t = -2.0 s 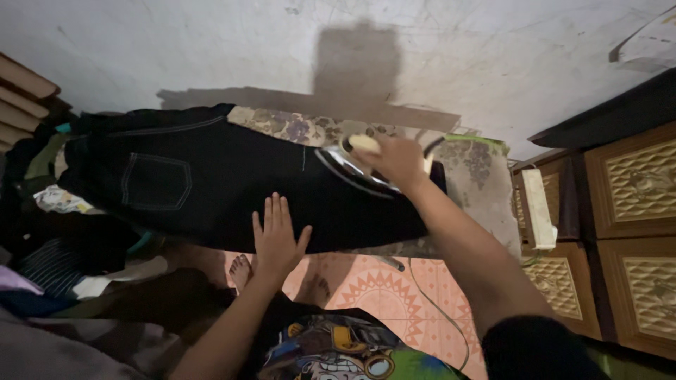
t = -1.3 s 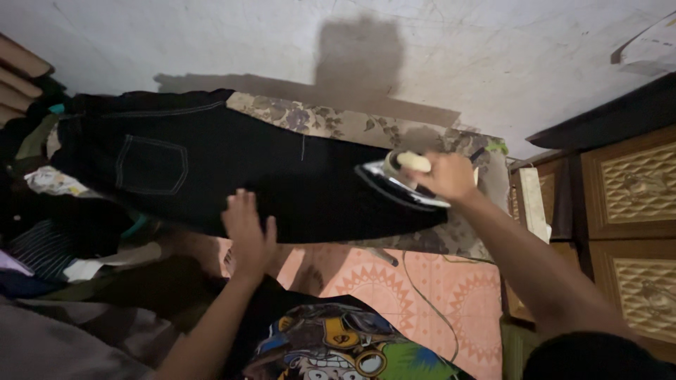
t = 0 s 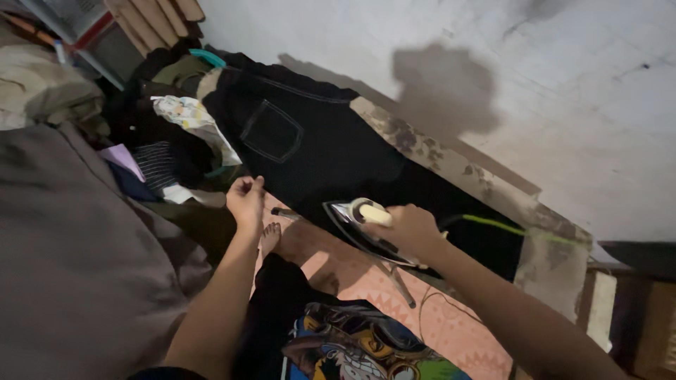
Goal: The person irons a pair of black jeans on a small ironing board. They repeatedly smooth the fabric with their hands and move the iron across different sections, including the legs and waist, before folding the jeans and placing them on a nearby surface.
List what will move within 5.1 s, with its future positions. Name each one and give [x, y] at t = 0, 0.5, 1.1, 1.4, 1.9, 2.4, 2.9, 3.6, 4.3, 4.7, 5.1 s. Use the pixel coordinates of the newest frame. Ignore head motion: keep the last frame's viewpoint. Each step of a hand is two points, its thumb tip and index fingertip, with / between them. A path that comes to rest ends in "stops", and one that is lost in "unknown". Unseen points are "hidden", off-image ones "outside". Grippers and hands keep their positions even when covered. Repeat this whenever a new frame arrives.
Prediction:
cream and chrome clothes iron: [375, 230] [298, 186] [288, 166] [312, 174] [314, 156] [296, 164] [345, 156] [317, 169] [320, 203] [389, 158] [364, 146]
left hand: [259, 177]/[258, 184] [236, 146]/[232, 150] [234, 130]/[230, 125] [247, 123]/[238, 121] [248, 135]/[241, 133] [248, 138]/[240, 134] [252, 121]/[240, 114] [248, 119]/[244, 115] [245, 122]/[237, 112] [260, 142]/[257, 140] [253, 136]/[254, 131]
right hand: [361, 230]/[384, 226] [278, 177]/[309, 173] [267, 160]/[298, 158] [297, 173]/[323, 171] [296, 151]/[324, 149] [279, 170]/[302, 161] [325, 146]/[355, 150] [301, 169]/[328, 166] [305, 207]/[329, 196] [375, 147]/[401, 152] [351, 133]/[374, 140]

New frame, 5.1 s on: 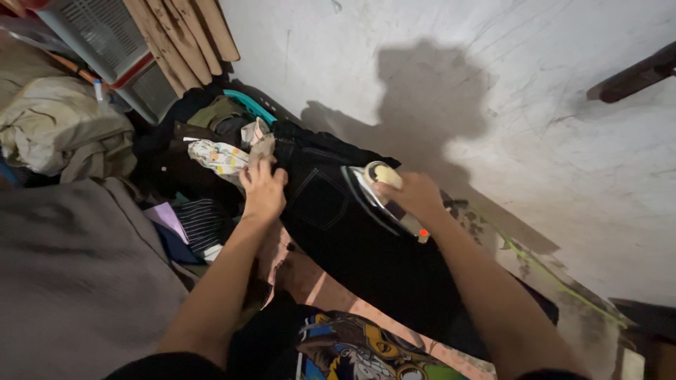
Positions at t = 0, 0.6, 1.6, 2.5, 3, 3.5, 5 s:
cream and chrome clothes iron: [386, 198] [348, 185] [325, 227] [350, 280] [449, 283] [456, 282] [360, 215]
black jeans with white stitching: [378, 241] [377, 231] [372, 206] [357, 222] stops
left hand: [280, 182]/[281, 177] [296, 150]/[282, 141] [282, 152]/[275, 145] [271, 195]/[250, 177] [331, 249]/[331, 228] [350, 255]/[347, 241] [273, 232]/[260, 227]
right hand: [375, 187]/[394, 192] [335, 179]/[355, 182] [319, 238]/[336, 222] [337, 285]/[360, 277] [440, 269]/[457, 273] [447, 263]/[461, 267] [343, 203]/[363, 202]

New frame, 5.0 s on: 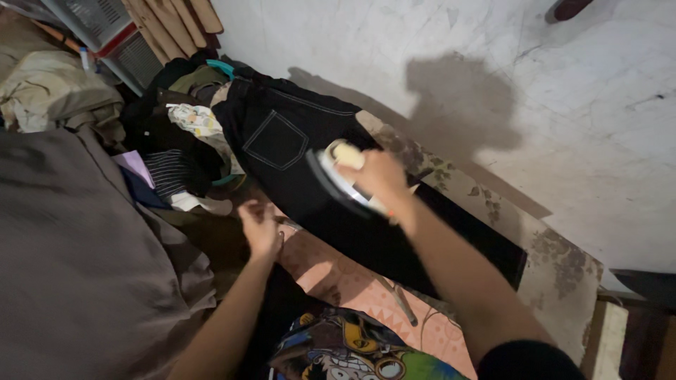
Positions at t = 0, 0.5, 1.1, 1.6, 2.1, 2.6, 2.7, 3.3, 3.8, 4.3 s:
cream and chrome clothes iron: [352, 179] [407, 220] [494, 268] [607, 268] [613, 296] stops
black jeans with white stitching: [343, 190] [343, 190] [343, 190] [373, 188] [366, 194] [316, 154] [309, 143] [349, 149] [353, 172] [386, 125]
left hand: [269, 205]/[257, 201] [314, 194]/[302, 173] [354, 266]/[373, 229] [377, 242]/[379, 237] [397, 261]/[396, 260] [275, 246]/[265, 252] [260, 240]/[248, 247] [327, 205]/[311, 214] [329, 190]/[344, 193] [368, 121]/[359, 125]
right hand: [337, 171]/[358, 171] [395, 212]/[416, 214] [490, 258]/[510, 265] [592, 286]/[599, 281] [516, 296]/[533, 306] [399, 163]/[404, 143] [395, 148]/[396, 128] [377, 217]/[384, 206] [463, 213]/[489, 211] [535, 247]/[554, 246]

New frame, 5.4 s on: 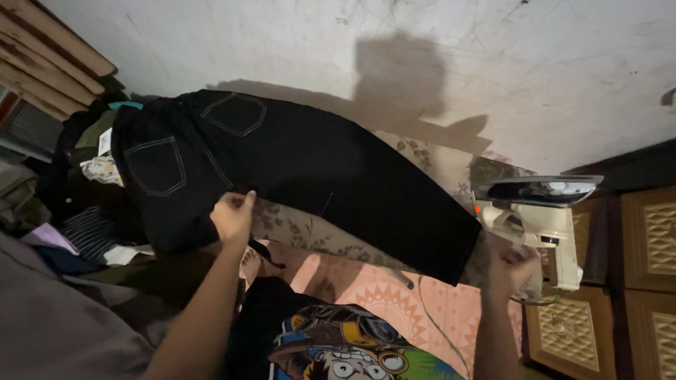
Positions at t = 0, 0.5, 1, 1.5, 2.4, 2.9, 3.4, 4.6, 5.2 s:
cream and chrome clothes iron: [534, 211] [466, 179] [291, 179] [257, 169] [233, 149] [262, 173] [222, 139] [339, 117] [262, 175]
black jeans with white stitching: [290, 164] [276, 156] [276, 156] [271, 143] [278, 149] [295, 144] [293, 139] [289, 158] [280, 153]
left hand: [248, 191]/[242, 194] [237, 190]/[234, 180] [227, 199]/[223, 192] [219, 186]/[210, 184] [221, 176]/[217, 179] [206, 133]/[201, 136] [193, 140]/[191, 142] [184, 135]/[181, 140] [202, 165]/[196, 167]
right hand: [490, 241]/[521, 240] [467, 172]/[482, 161] [279, 179]/[301, 168] [246, 164]/[273, 154] [216, 135]/[249, 136] [257, 170]/[281, 168] [211, 134]/[240, 134] [332, 105]/[349, 104] [255, 173]/[277, 168]

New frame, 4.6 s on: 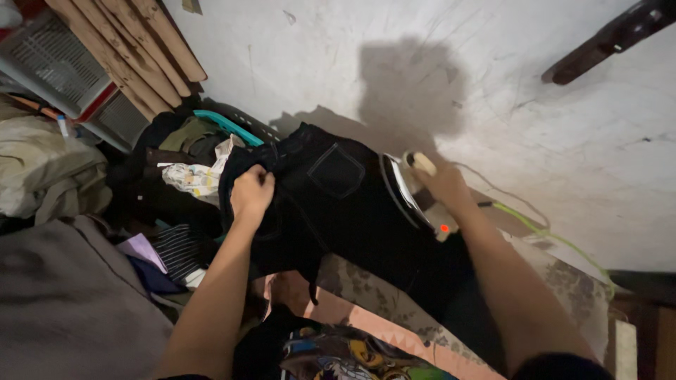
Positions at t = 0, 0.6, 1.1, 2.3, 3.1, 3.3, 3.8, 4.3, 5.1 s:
cream and chrome clothes iron: [418, 192] [343, 240] [386, 262] [434, 224] [512, 285] [505, 337] [547, 325] [511, 340] [637, 309]
left hand: [270, 173]/[265, 176] [284, 208]/[277, 209] [300, 256]/[301, 253] [345, 274]/[346, 249] [370, 278]/[367, 247] [382, 284]/[387, 251] [381, 283]/[400, 264] [386, 283]/[392, 268] [400, 277]/[403, 275]
right hand: [410, 175]/[424, 176] [331, 228]/[348, 225] [381, 260]/[395, 249] [422, 201]/[442, 205] [495, 255]/[503, 253] [481, 314]/[495, 313] [527, 297]/[544, 306] [469, 315]/[481, 311] [615, 321]/[628, 311]

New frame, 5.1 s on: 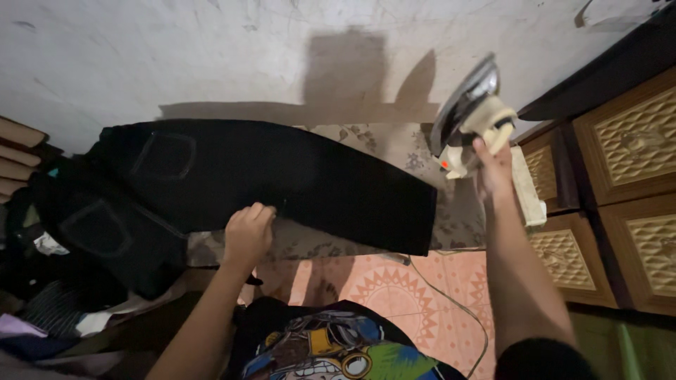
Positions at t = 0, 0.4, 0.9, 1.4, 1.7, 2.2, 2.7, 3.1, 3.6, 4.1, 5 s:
cream and chrome clothes iron: [473, 121] [487, 156] [412, 161] [412, 161] [412, 161] hidden hidden hidden hidden hidden hidden
black jeans with white stitching: [243, 177] [273, 202] [269, 201] [250, 211] [197, 259] [65, 347] outside outside outside outside outside
left hand: [272, 215]/[274, 212] [326, 216]/[322, 206] [135, 251]/[122, 256] [168, 308]/[174, 283] [96, 371]/[27, 358] outside outside outside outside outside outside
right hand: [478, 143]/[487, 128] [476, 177]/[489, 166] [320, 203]/[333, 187] [168, 277]/[162, 257] [155, 327]/[131, 321] [29, 243]/[6, 235] outside outside outside [85, 306]/[92, 294] [110, 359]/[79, 348]

